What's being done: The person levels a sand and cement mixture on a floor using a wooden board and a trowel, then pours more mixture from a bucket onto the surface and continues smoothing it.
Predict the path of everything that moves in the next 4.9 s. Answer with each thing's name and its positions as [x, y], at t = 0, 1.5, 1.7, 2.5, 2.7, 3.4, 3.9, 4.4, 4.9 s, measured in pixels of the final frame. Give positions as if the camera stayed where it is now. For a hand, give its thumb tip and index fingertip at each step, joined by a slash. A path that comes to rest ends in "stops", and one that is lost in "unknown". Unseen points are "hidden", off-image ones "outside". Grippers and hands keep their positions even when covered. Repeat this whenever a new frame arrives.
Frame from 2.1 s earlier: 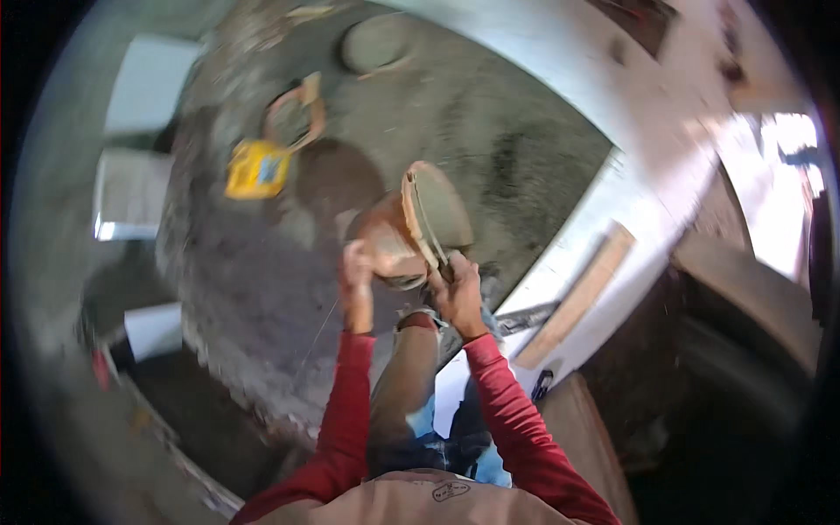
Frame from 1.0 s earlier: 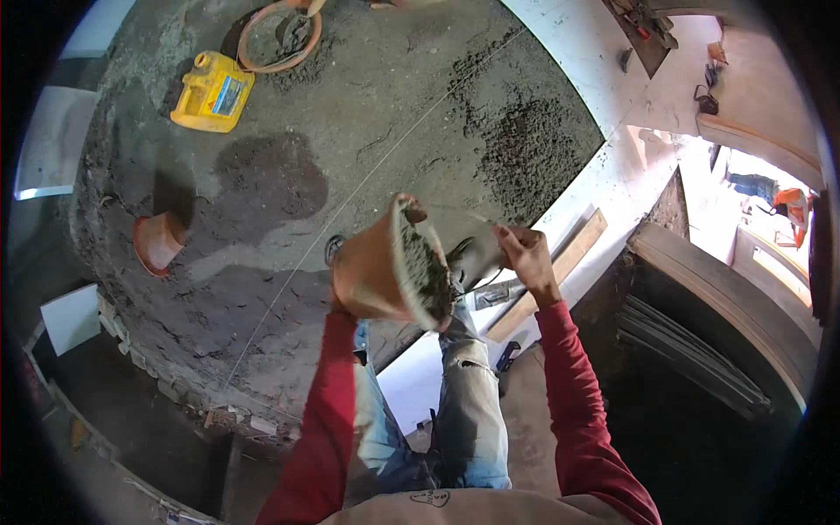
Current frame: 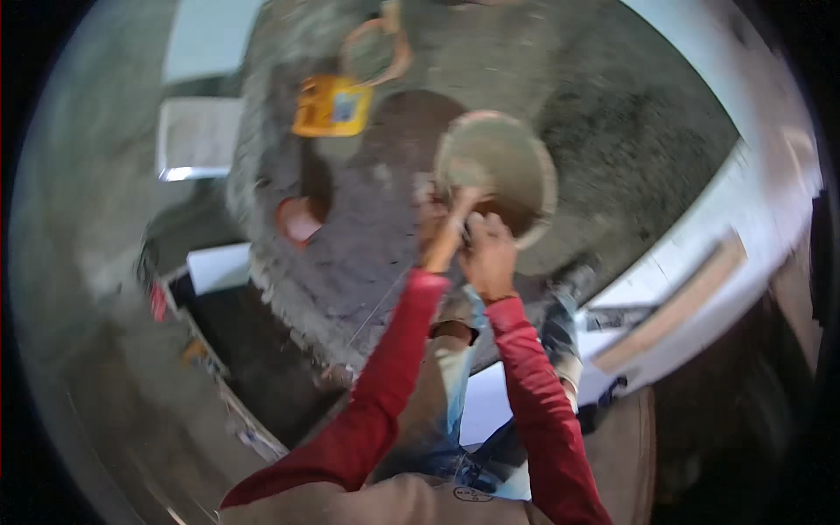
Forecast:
orange plastic bucket: [495, 180] hidden hidden [639, 144] [720, 176] [776, 237] stops
long rectangular steel trowel: [619, 318] [619, 318] [619, 318] [619, 318] [619, 318] [621, 312] [645, 250] [659, 193] [665, 213]
left hand: [454, 197]/[450, 195] [386, 206]/[375, 202] [365, 197]/[353, 192] [610, 148]/[619, 128] [706, 200]/[712, 182] [553, 256]/[575, 233] [519, 264]/[542, 245] [518, 246]/[540, 229] [534, 241]/[559, 224]
right hand: [460, 243]/[468, 223] [600, 237]/[608, 236] [578, 244]/[585, 246] [650, 196]/[647, 181] [726, 221]/[724, 212] [618, 318]/[621, 331] [649, 261]/[642, 269] [670, 194]/[671, 204] [671, 215]/[665, 226]

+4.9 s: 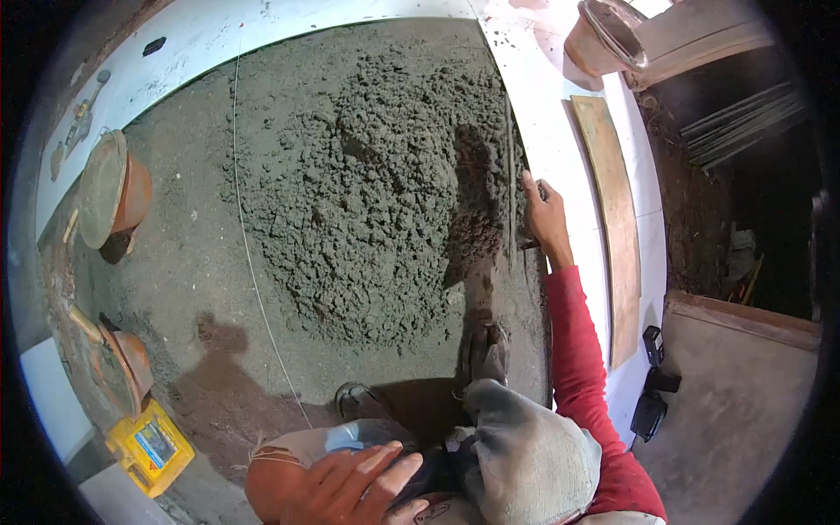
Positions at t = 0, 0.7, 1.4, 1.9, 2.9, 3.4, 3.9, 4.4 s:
long rectangular steel trowel: [513, 186] [418, 144] [354, 307] [392, 96] [339, 264] [312, 135] [300, 295] [272, 198]
left hand: [416, 499]/[412, 456] [425, 520]/[415, 478] outside/[438, 502] outside/[391, 508] outside outside outside outside/[413, 520]
right hand: [517, 178]/[522, 194] [439, 114]/[443, 117] [385, 282]/[401, 256] [404, 107]/[423, 97] [380, 259]/[386, 240] [325, 144]/[336, 123] [363, 285]/[366, 261] [288, 191]/[302, 163]

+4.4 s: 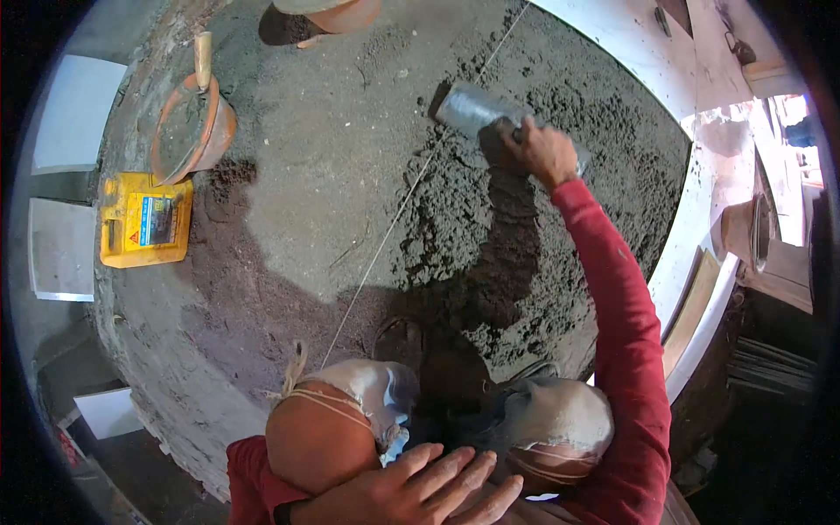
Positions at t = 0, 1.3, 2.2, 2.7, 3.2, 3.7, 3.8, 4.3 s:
long rectangular steel trowel: [505, 127] [647, 220] [623, 223] [610, 301] [646, 236] [604, 200] [626, 228] [608, 310]
left hand: outside/[506, 477] [500, 503]/[533, 462] [536, 456]/[560, 410] [541, 472]/[569, 427] [531, 480]/[568, 437] [534, 471]/[559, 424] [525, 473]/[554, 427] [537, 464]/[571, 419]
right hand: [507, 133]/[532, 125] [654, 220]/[653, 236] [616, 234]/[624, 232] [600, 321]/[617, 322] [645, 231]/[649, 245] [619, 190]/[599, 206] [641, 219]/[620, 229] [622, 311]/[604, 321]

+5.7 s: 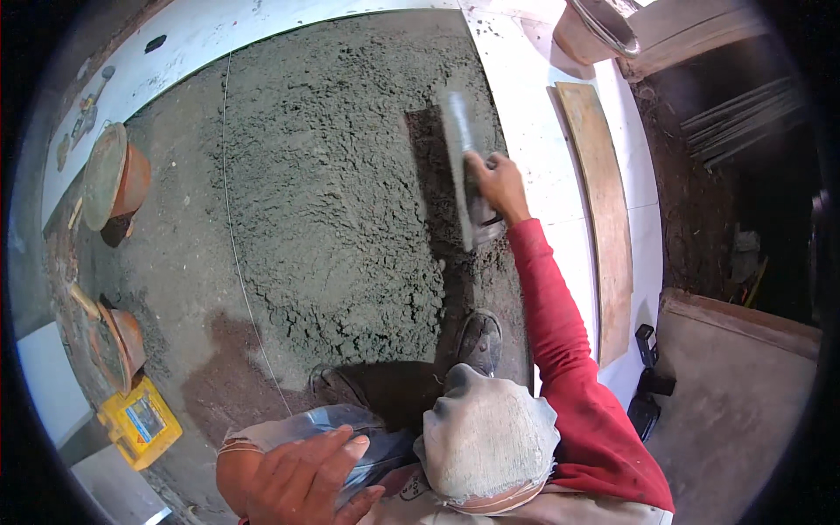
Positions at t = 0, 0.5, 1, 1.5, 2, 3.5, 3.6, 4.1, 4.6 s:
long rectangular steel trowel: [467, 168] [476, 205] [445, 107] [422, 130] [275, 159] [361, 244] [358, 227] [312, 220] [397, 154]
left hand: [375, 486]/[358, 443] [377, 473]/[360, 429] [384, 455]/[370, 403] [352, 447]/[327, 394] [331, 462]/[307, 410] [364, 493]/[341, 452] [373, 504]/[351, 467] [365, 512]/[343, 477] outside/[331, 510]
right hand: [471, 154]/[487, 169] [483, 192]/[494, 209] [445, 86]/[449, 108] [419, 114]/[444, 129] [279, 160]/[293, 151] [367, 239]/[378, 223] [369, 233]/[382, 220] [316, 235]/[330, 223] [393, 174]/[412, 173]

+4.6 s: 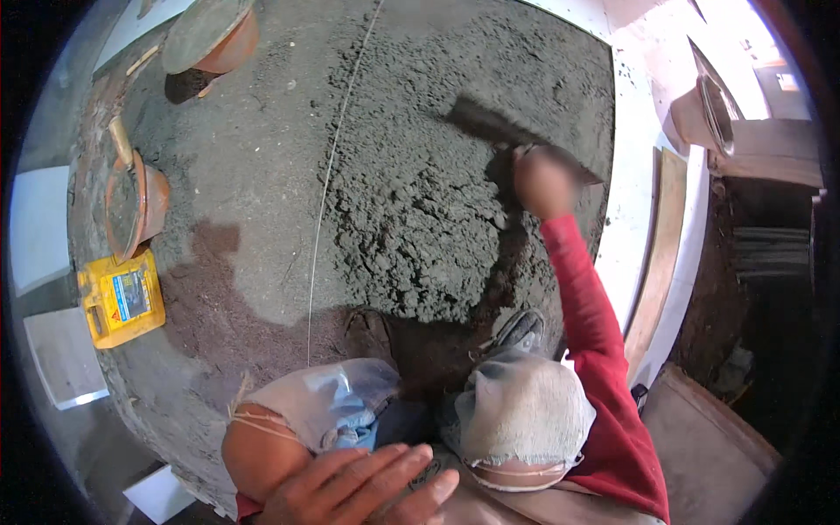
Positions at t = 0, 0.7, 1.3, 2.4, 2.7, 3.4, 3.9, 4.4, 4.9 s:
long rectangular steel trowel: [528, 140] [464, 154] [442, 224] [542, 238] [485, 239] [490, 243] [437, 242] [398, 162] [410, 196]
left hand: [438, 512]/[443, 471] [419, 506]/[426, 472] [423, 488]/[456, 448] [456, 503]/[471, 464] [469, 476]/[492, 436] [474, 480]/[489, 435] [448, 502]/[467, 458] [430, 508]/[459, 472] [417, 504]/[439, 455]
right hand: [518, 156]/[531, 164] [474, 169]/[484, 161] [428, 264]/[448, 256] [554, 230]/[553, 238] [495, 252]/[506, 253] [502, 251]/[507, 252] [453, 238]/[446, 257] [409, 147]/[409, 163] [418, 211]/[437, 196]

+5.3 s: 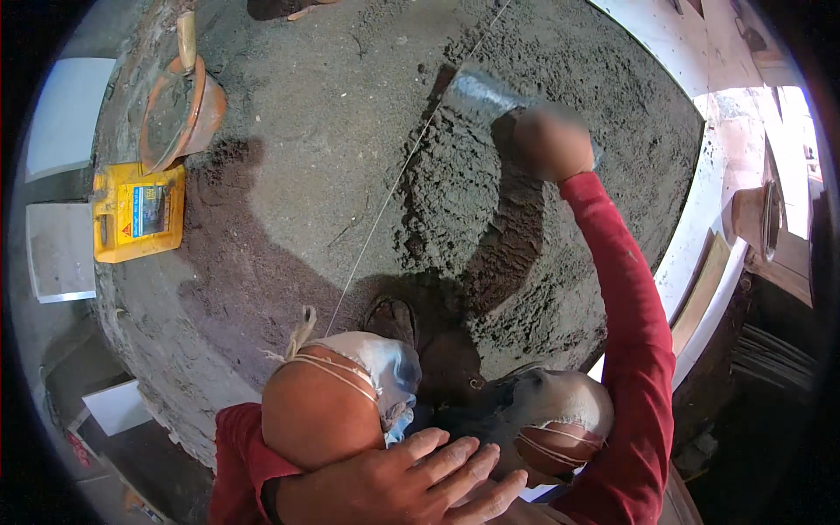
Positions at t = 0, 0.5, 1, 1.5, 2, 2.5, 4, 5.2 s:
long rectangular steel trowel: [518, 115] [516, 122] [533, 138] [564, 33] [498, 212] [584, 249] [505, 159] [475, 252]
left hand: [486, 523]/[524, 472] outside/[531, 487] [494, 516]/[527, 475] [504, 485]/[537, 438] [506, 511]/[549, 475] [492, 514]/[533, 480] [494, 500]/[530, 457] outside/[515, 511]
right hand: [520, 130]/[543, 122] [521, 113]/[525, 107] [536, 154]/[558, 149] [558, 38]/[578, 45] [503, 223]/[506, 211] [590, 260]/[604, 261] [512, 159]/[516, 161] [482, 278]/[493, 260]

